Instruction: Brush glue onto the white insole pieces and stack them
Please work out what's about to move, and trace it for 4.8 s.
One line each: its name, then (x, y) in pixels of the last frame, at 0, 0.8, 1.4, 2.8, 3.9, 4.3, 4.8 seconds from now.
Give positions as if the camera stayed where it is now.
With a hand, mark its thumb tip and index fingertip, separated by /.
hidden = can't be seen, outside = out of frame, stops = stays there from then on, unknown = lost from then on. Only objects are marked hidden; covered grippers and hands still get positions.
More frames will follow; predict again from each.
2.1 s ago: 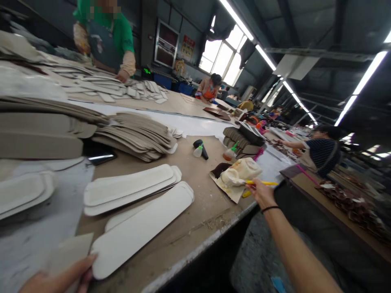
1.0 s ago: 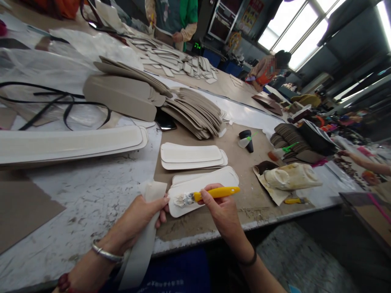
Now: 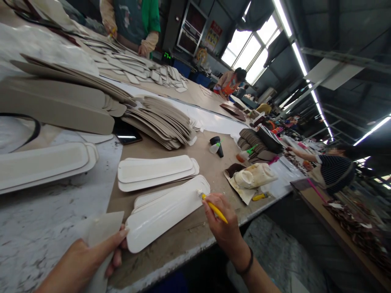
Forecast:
yellow-handled glue brush: (213, 208) (172, 230) (219, 200) (184, 228) (165, 256) (170, 258) (170, 262)
bunch of thin white fabric strips: (101, 248) (86, 282) (94, 263) outside outside outside outside
left hand: (130, 225)/(120, 252) (131, 226)/(123, 251) (133, 223)/(125, 250) (121, 256)/(117, 267) (153, 274)/(150, 269) (150, 274)/(146, 271) (154, 259)/(150, 236)
right hand: (207, 201)/(203, 200) (166, 227)/(164, 229) (216, 195)/(212, 196) (169, 226)/(167, 234) (128, 268)/(146, 261) (138, 259)/(151, 257) (141, 252)/(150, 251)

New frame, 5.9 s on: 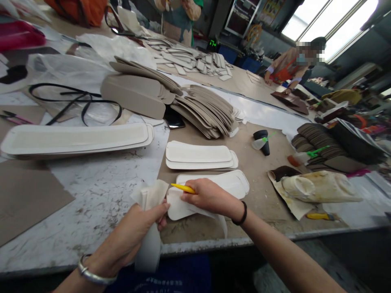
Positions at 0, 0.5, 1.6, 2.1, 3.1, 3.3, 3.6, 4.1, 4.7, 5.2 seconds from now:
yellow-handled glue brush: (194, 192) (197, 197) (243, 190) (256, 188) (263, 221) (264, 221) (263, 222) (259, 218) (253, 202) (253, 187)
bunch of thin white fabric strips: (150, 226) (153, 226) (155, 214) (156, 212) hidden hidden hidden (134, 216) (127, 223) (137, 184)
white insole piece: (206, 195) (206, 195) (206, 195) (206, 195) (196, 212) (194, 214) (193, 216) (191, 214) (202, 189) (191, 176)
thin white fabric strip: (206, 212) (209, 209) (202, 197) (203, 197) (196, 212) (194, 214) (194, 216) (191, 213) (202, 189) (191, 176)
right hand: (182, 198)/(188, 201) (191, 203)/(195, 200) (238, 185)/(237, 185) (248, 184)/(249, 185) (258, 195)/(247, 205) (249, 202)/(243, 203) (248, 203)/(240, 205) (248, 202)/(241, 204) (241, 178)/(247, 193) (239, 167)/(242, 176)

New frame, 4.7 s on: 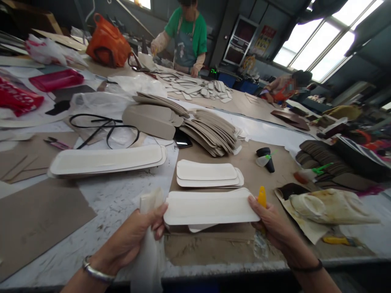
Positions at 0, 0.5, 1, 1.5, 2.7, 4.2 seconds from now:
yellow-handled glue brush: (261, 221) (260, 205) (267, 184) (224, 209) (263, 224) (232, 217)
bunch of thin white fabric strips: (148, 238) (153, 201) (159, 222) (166, 246) (168, 227) (157, 241)
white insole piece: (211, 207) (201, 193) (203, 171) stops
thin white fabric strip: (211, 207) (201, 193) (203, 171) stops
left hand: (172, 203)/(157, 227) (170, 193)/(156, 215) unknown
right hand: (247, 197)/(255, 212) (245, 185)/(249, 194) (259, 162)/(252, 175) (224, 198)/(222, 203) (251, 218)/(246, 212) (228, 212)/(226, 217)

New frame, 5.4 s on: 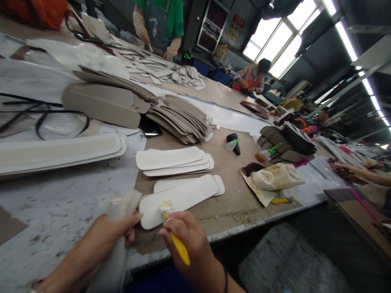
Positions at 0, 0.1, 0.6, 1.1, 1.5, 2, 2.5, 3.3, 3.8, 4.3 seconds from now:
yellow-handled glue brush: (175, 235) (172, 235) (182, 215) (198, 211) (163, 232) (171, 238) (196, 238) (161, 198) (157, 202) (224, 188)
bunch of thin white fabric strips: (116, 240) (115, 242) (108, 251) (93, 254) (110, 276) (128, 279) (146, 272) (114, 239) (115, 240) hidden
thin white fabric strip: hidden hidden hidden hidden hidden hidden (175, 239) (183, 220) (185, 223) (177, 203)
left hand: (144, 210)/(127, 241) (144, 210)/(128, 241) (143, 214)/(134, 231) (136, 217)/(120, 240) (149, 245)/(141, 261) (158, 239)/(155, 251) (172, 255)/(170, 251) (145, 209)/(132, 232) (148, 207)/(135, 233) unknown
right hand: (167, 229)/(161, 229) (162, 232)/(156, 232) (175, 209)/(173, 212) (192, 198)/(185, 211) (135, 222)/(144, 236) (148, 224)/(157, 230) (182, 217)/(183, 224) (153, 210)/(159, 208) (153, 213)/(158, 207) (215, 187)/(215, 189)

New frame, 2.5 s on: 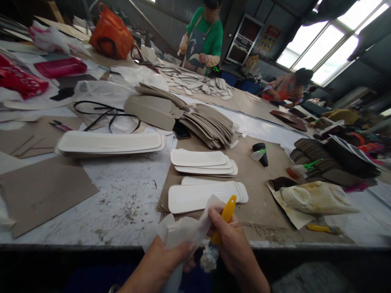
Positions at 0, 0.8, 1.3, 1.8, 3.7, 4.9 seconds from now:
yellow-handled glue brush: (220, 230) (187, 192) (183, 195) (247, 196) (251, 204) (245, 170)
bunch of thin white fabric strips: (174, 248) (153, 213) (152, 215) hidden (146, 218) (154, 193)
white insole piece: (203, 196) (203, 196) (203, 196) (203, 196) (197, 200) (201, 158)
thin white fabric strip: (200, 226) (206, 218) (206, 222) (199, 201) (197, 201) (201, 158)
left hand: (198, 239)/(194, 239) (176, 196)/(165, 212) (177, 195)/(166, 215) unknown
right hand: (209, 207)/(208, 217) (179, 201)/(185, 200) (180, 203)/(183, 199) (237, 193)/(237, 195) (237, 188)/(244, 194) (232, 153)/(239, 161)

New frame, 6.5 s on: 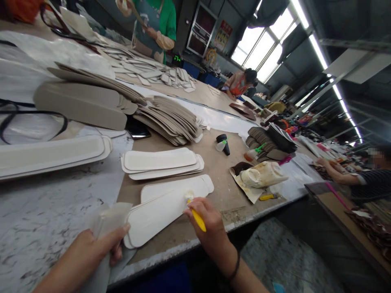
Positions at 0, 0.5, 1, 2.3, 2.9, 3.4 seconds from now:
yellow-handled glue brush: (195, 214) (172, 232) (165, 221) (173, 239) (169, 233) (183, 210)
bunch of thin white fabric strips: (107, 243) (103, 245) (90, 267) (99, 260) (96, 263) (75, 258)
left hand: (128, 222)/(114, 257) (130, 222)/(114, 258) (129, 223)/(117, 256) (129, 223)/(115, 258) (129, 222)/(118, 256) (116, 217)/(96, 257)
right hand: (191, 206)/(188, 206) (162, 232)/(159, 231) (162, 216)/(158, 225) (168, 230)/(162, 231) (154, 235)/(145, 239) (186, 199)/(183, 205)

